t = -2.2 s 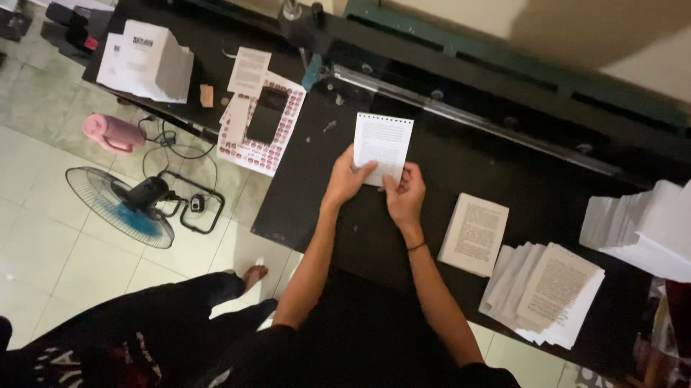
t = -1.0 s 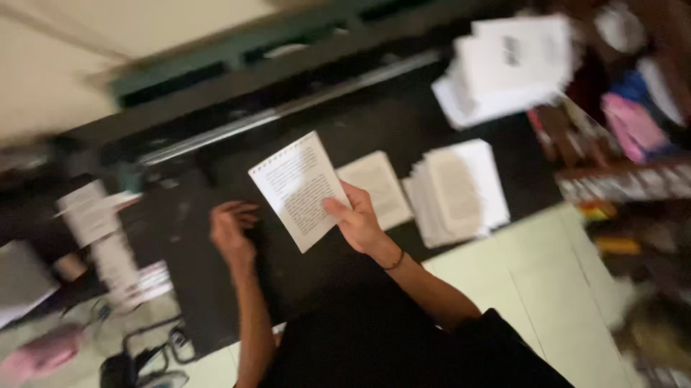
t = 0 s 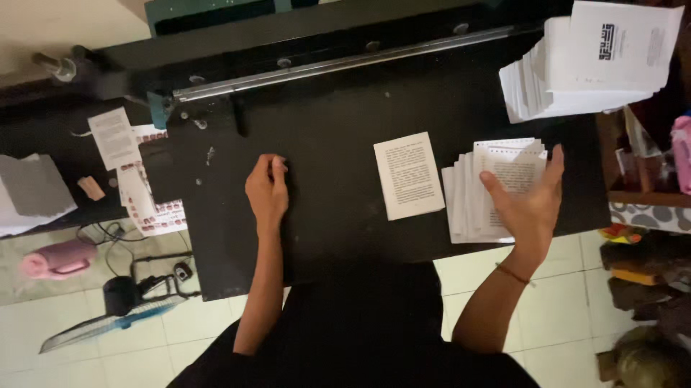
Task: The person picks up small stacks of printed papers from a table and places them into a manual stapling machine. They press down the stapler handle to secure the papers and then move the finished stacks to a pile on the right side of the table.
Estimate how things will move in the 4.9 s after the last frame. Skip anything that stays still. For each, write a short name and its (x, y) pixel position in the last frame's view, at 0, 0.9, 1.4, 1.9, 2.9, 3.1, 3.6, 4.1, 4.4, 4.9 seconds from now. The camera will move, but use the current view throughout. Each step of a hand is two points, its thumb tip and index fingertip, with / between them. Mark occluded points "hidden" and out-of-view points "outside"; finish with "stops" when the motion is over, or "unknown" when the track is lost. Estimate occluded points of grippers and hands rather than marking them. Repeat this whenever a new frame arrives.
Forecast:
small stack of printed pages: (409, 176) (409, 177) (410, 176) (410, 177) (344, 203) (339, 198) (335, 181) (315, 148) (337, 141) (353, 142)
left hand: (275, 159)/(283, 163) (393, 188)/(371, 153) (394, 188)/(372, 152) (394, 188)/(370, 152) (332, 206)/(322, 207) (326, 204)/(317, 204) (317, 197)/(307, 189) (273, 139)/(285, 146) (285, 130)/(298, 128) (276, 138)/(280, 137)
right hand: (482, 179)/(563, 148) (417, 181)/(438, 165) (418, 179)/(438, 165) (414, 185)/(432, 176) (336, 204)/(336, 201) (333, 202)/(329, 199) (329, 195)/(329, 199) (316, 164)/(319, 165) (326, 159)/(330, 162) (333, 157)/(336, 158)

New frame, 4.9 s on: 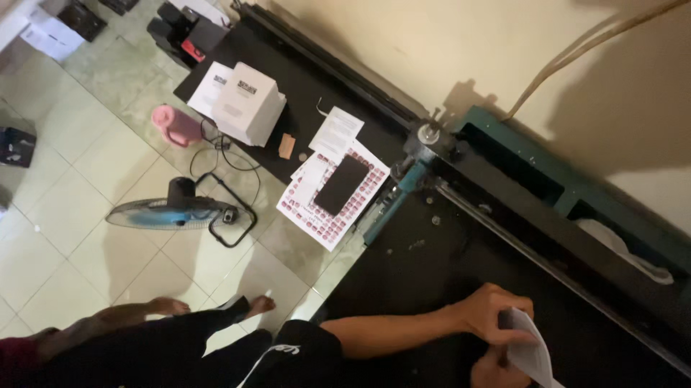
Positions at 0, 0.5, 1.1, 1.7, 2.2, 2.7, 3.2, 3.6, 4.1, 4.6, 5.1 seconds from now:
small stack of printed pages: (531, 350) (538, 348) (537, 341) (532, 316) (500, 270) (501, 265) stops
left hand: (535, 340)/(524, 328) (539, 348)/(546, 336) (560, 326)/(554, 326) (518, 324)/(532, 313) (480, 313)/(495, 298) (468, 289)/(488, 283) stops
right hand: (504, 343)/(502, 343) (524, 340)/(523, 336) (517, 329)/(518, 330) (510, 329)/(521, 323) (491, 292)/(521, 285) (497, 284)/(523, 280) stops

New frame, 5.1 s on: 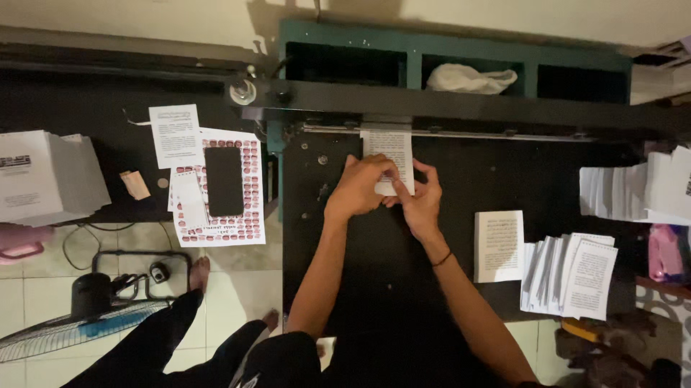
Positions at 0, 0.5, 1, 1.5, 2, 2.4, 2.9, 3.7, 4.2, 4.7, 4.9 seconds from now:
small stack of printed pages: (389, 160) (389, 160) (388, 160) (387, 160) (388, 159) (400, 187) (436, 189) (679, 296) outside outside outside
left hand: (381, 198)/(392, 180) (380, 200)/(392, 180) (380, 201)/(391, 181) (380, 201)/(394, 180) (380, 200)/(392, 181) (392, 187)/(387, 155) (447, 188)/(439, 164) (468, 204)/(461, 195) (463, 200)/(459, 192) (469, 203)/(463, 195) (468, 203)/(463, 195)
right hand: (397, 182)/(413, 161) (397, 181)/(415, 162) (396, 182)/(414, 161) (397, 183)/(416, 161) (397, 183)/(415, 161) (408, 213)/(415, 196) (442, 221)/(451, 204) (656, 326)/outside outside outside outside

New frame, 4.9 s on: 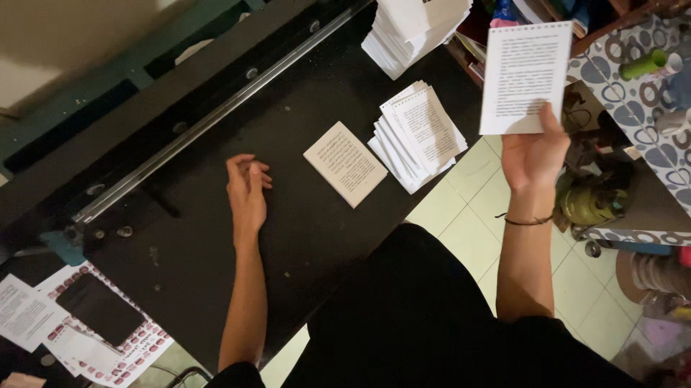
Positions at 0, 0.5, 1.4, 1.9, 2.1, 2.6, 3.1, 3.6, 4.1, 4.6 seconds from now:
small stack of printed pages: (525, 79) (555, 85) (424, 129) stops
small stack of printed pages: (345, 164) (345, 164) (345, 164) (338, 167) (319, 169) (339, 162) (358, 170) (359, 169) (367, 171) (367, 170)
left hand: (249, 163)/(251, 158) (262, 164)/(263, 160) (312, 180)/(300, 151) (304, 176)/(270, 150) (300, 181)/(284, 170) (305, 181)/(297, 160) (315, 190)/(307, 159) (314, 181)/(284, 156) (269, 169)/(264, 162) (274, 166)/(269, 159)
right hand: (549, 102)/(538, 84) (535, 129)/(559, 120) (353, 167)/(362, 147) (348, 169)/(362, 160) (316, 182)/(326, 163) (338, 165)/(349, 135) (358, 169)/(362, 146) (357, 168)/(366, 151) (365, 170)/(366, 151) (357, 173)/(371, 155)

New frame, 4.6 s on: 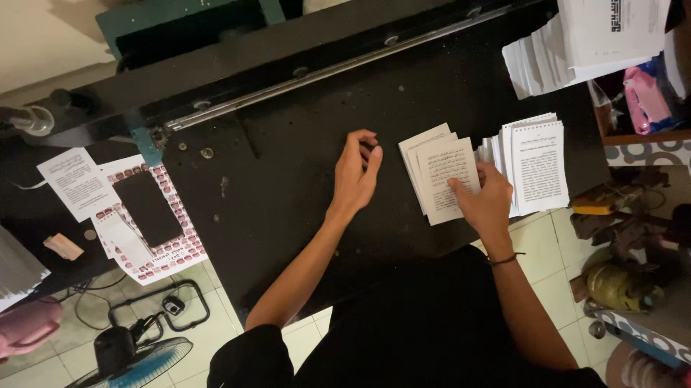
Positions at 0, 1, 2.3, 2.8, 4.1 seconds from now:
small stack of printed pages: (450, 180) (406, 160) (448, 183) (458, 181) (446, 178)
left hand: (377, 147)/(372, 137) (385, 163)/(378, 157) (418, 178)/(422, 173) (423, 186)/(424, 172) (418, 183)/(424, 166)
right hand: (448, 183)/(469, 170) (403, 169)/(421, 145) (450, 181)/(477, 156) (460, 182)/(486, 159) (452, 177)/(472, 164)

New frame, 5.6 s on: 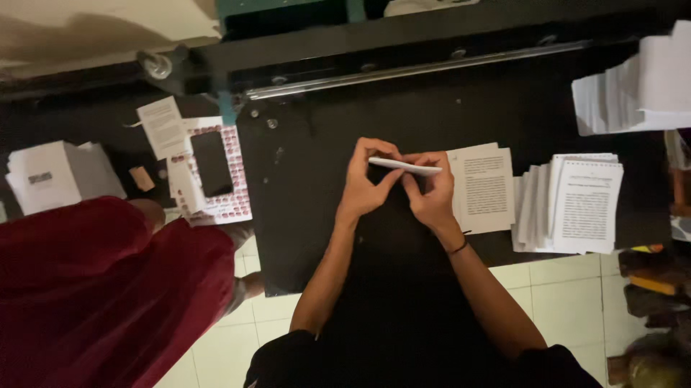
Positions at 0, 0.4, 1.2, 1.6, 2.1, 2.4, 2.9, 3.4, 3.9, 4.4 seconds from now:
small stack of printed pages: (405, 166) (401, 180) (335, 132) (332, 113) (330, 115) (330, 115) (331, 116) (366, 175) (477, 170) (599, 210)
left hand: (405, 170)/(389, 152) (397, 179)/(390, 175) (332, 163)/(299, 139) (327, 151)/(329, 144) (325, 151)/(326, 147) (325, 152)/(325, 149) (327, 153)/(324, 148) (375, 191)/(360, 174) (426, 200)/(408, 179) (409, 187)/(408, 182)
right hand: (400, 172)/(417, 165) (393, 174)/(405, 175) (352, 153)/(365, 127) (346, 128)/(357, 104) (354, 143)/(361, 103) (353, 142)/(361, 103) (352, 136)/(363, 103) (389, 203)/(393, 182) (481, 201)/(494, 192) (553, 235)/(587, 215)

